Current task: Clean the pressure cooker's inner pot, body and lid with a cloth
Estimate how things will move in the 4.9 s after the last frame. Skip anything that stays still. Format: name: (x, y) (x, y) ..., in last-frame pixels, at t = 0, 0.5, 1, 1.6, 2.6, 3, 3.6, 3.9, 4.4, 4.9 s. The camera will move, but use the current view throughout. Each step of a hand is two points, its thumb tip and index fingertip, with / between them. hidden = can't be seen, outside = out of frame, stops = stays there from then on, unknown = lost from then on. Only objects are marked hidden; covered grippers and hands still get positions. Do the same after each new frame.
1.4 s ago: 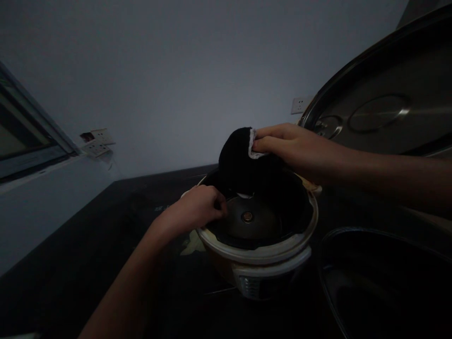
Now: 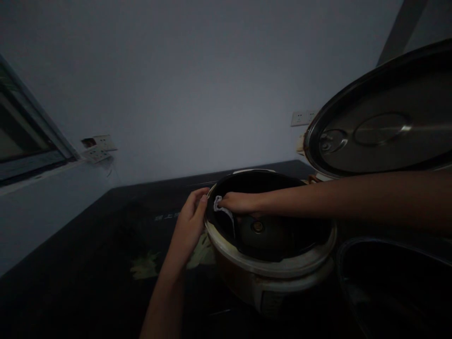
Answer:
black cloth with white edging: (222, 216) (273, 246) (251, 210) (237, 186) hidden hidden (219, 205) (224, 204) (227, 191) (221, 197)
right hand: (218, 206)/(220, 215) (278, 251)/(291, 267) unknown

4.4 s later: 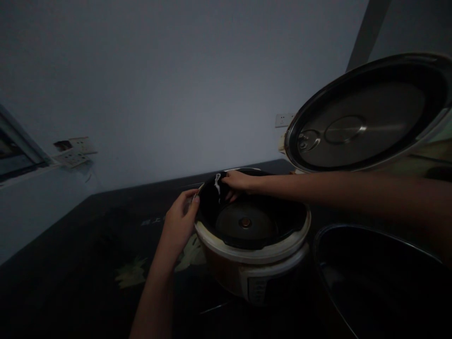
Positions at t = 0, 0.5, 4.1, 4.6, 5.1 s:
black cloth with white edging: (215, 190) (209, 197) (247, 223) (223, 229) (244, 213)
right hand: (221, 183)/(218, 187) (212, 190)/(213, 192) (264, 234)/(251, 237) (231, 236)/(223, 233) (246, 215)/(236, 210)

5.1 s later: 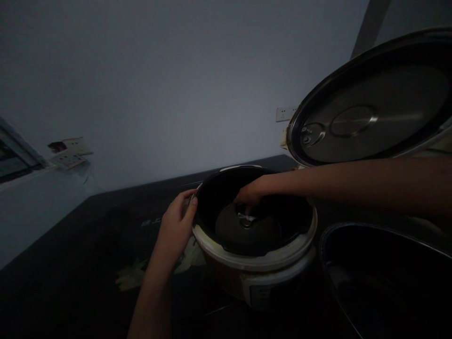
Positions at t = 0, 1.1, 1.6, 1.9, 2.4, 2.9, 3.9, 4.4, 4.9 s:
black cloth with white edging: (245, 212) (243, 219) (242, 209) (278, 189) (289, 272) (279, 198) (268, 118) (350, 114) (372, 106)
left hand: (198, 197)/(199, 193) (198, 197)/(200, 193) (198, 197)/(200, 193) (192, 202)/(194, 188) (258, 239)/(236, 224) unknown
right hand: (248, 215)/(236, 210) (242, 220)/(229, 213) (240, 211)/(233, 208) (280, 189)/(278, 178) (354, 305)/(324, 257) outside/(421, 266) outside outside outside

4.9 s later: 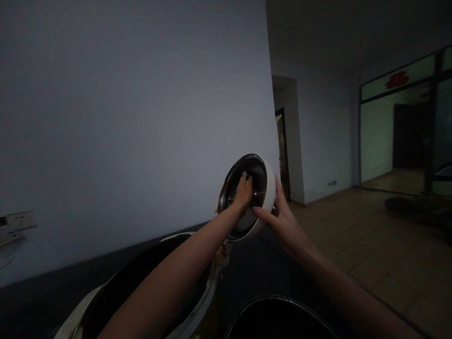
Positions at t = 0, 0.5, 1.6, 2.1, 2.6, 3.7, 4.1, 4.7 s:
black cloth with white edging: (250, 189) (257, 185) (244, 216) (255, 205) (242, 187) (226, 186) (226, 191) (226, 217)

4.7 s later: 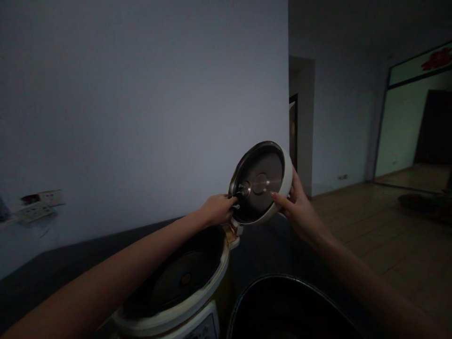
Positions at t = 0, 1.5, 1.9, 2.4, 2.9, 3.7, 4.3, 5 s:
black cloth with white edging: (237, 202) (265, 175) (265, 152) (259, 147) (236, 150) (233, 180) (191, 199) outside
left hand: (231, 211)/(238, 205) (267, 167)/(274, 169) (262, 145)/(265, 144) (255, 142)/(258, 141) (235, 145)/(239, 141) (232, 189)/(237, 187) (184, 199)/(190, 194) outside
right hand: (270, 193)/(289, 163) (282, 184)/(291, 164) (283, 185)/(291, 165) (284, 186)/(293, 166) (283, 186)/(291, 166) (281, 185)/(292, 164) (279, 186)/(289, 164) (292, 204)/(298, 183)

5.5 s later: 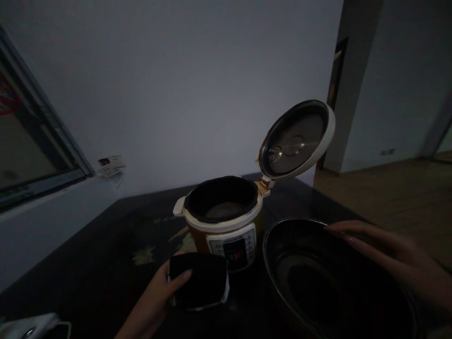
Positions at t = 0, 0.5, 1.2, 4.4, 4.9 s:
black cloth with white edging: (199, 281) (194, 240) (188, 231) (187, 226) (181, 219)
left hand: (193, 266)/(191, 256) (208, 252)/(193, 226) (199, 232)/(183, 221) (190, 223)/(194, 224) (179, 211)/(186, 210)
right hand: (345, 239)/(331, 231) (273, 231)/(262, 225) (249, 234)/(239, 210) (243, 231)/(236, 209) (243, 231)/(236, 210)

